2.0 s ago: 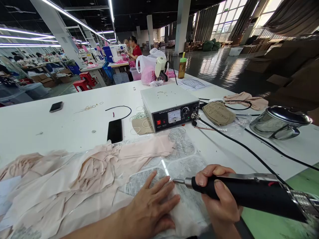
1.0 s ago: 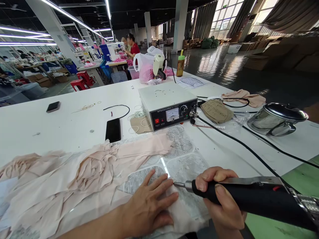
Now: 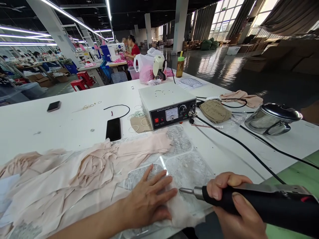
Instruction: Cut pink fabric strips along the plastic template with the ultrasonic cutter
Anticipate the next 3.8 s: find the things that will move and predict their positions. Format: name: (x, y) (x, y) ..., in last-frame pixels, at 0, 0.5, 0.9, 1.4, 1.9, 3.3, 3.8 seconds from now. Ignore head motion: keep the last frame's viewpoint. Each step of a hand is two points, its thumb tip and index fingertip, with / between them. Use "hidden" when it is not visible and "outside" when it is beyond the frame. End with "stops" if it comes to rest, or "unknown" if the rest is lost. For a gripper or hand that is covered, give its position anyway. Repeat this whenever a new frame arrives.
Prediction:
black handheld ultrasonic cutter: (262, 204) (266, 210) (264, 207) (263, 205) (259, 204) (269, 216) (268, 216)
left hand: (171, 218)/(176, 192) (169, 211)/(173, 194) (169, 211)/(176, 193) (173, 213)/(177, 197) (173, 214)/(177, 199) (172, 212)/(180, 198) (172, 211)/(180, 198)
right hand: (233, 190)/(231, 187) (239, 194)/(234, 191) (238, 192)/(232, 187) (238, 191)/(232, 187) (234, 191)/(230, 186) (240, 202)/(237, 199) (233, 201)/(235, 200)

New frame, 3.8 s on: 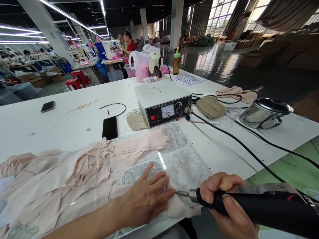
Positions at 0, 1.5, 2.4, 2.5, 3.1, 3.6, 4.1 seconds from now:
black handheld ultrasonic cutter: (257, 204) (264, 211) (265, 209) (265, 208) (267, 209) (258, 202) (256, 202)
pale pink fabric strip: (173, 204) (144, 183) stops
left hand: (168, 205)/(176, 192) (173, 206)/(176, 195) (180, 217)/(186, 197) (180, 218)/(186, 196) (183, 225)/(189, 196) (183, 230)/(188, 196) (184, 232)/(189, 196)
right hand: (225, 193)/(226, 192) (253, 200)/(246, 196) (254, 201)/(245, 196) (254, 200)/(246, 194) (254, 201)/(251, 195) (245, 198)/(241, 192) (234, 192)/(235, 192)

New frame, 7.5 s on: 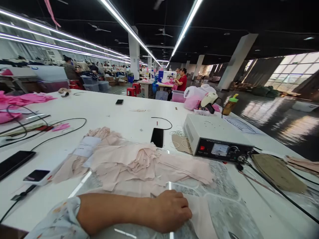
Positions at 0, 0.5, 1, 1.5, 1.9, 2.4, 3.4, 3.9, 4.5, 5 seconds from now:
pale pink fabric strip: (192, 211) (147, 191) (141, 173) (131, 163) (127, 190) (125, 197) (127, 199) (129, 198) (129, 201) (134, 200)
left hand: (182, 219)/(180, 218) (179, 221)/(182, 216) (126, 158)/(135, 158) (111, 157)/(118, 159) (106, 193)/(112, 199) (103, 195)/(107, 202) (103, 196)/(105, 206) (104, 201)/(105, 210) (109, 189)/(104, 202) (120, 194)/(119, 190)

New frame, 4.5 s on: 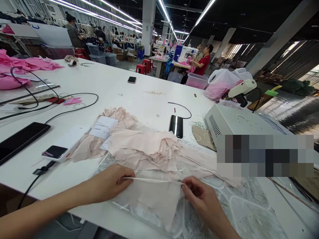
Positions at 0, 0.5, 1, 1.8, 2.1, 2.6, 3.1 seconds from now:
pale pink fabric strip: (155, 194) (157, 191) (157, 182) (205, 162) (210, 164) (213, 165) (191, 206)
left hand: (132, 178)/(127, 190) (140, 181)/(140, 177) (142, 174)/(146, 177) (193, 160)/(194, 155) (199, 158)/(199, 153) (206, 164)/(203, 168) (162, 196)/(160, 199)
right hand: (184, 186)/(183, 192) (179, 182)/(181, 187) (181, 162)/(182, 166) (224, 167)/(222, 167) (233, 181)/(229, 180) (226, 175)/(221, 165) (217, 238)/(204, 234)

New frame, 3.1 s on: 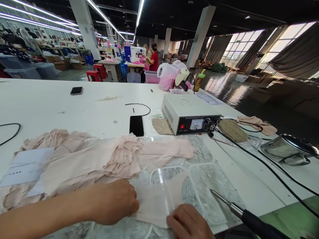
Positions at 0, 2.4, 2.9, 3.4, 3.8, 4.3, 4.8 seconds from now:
black handheld ultrasonic cutter: (264, 228) hidden hidden (245, 174) (242, 171) (232, 169) (232, 169)
pale pink fabric strip: (157, 201) (177, 195) (176, 196) (177, 196) (176, 197) (175, 200) (175, 200)
left hand: (128, 210)/(124, 216) (180, 191)/(186, 187) stops

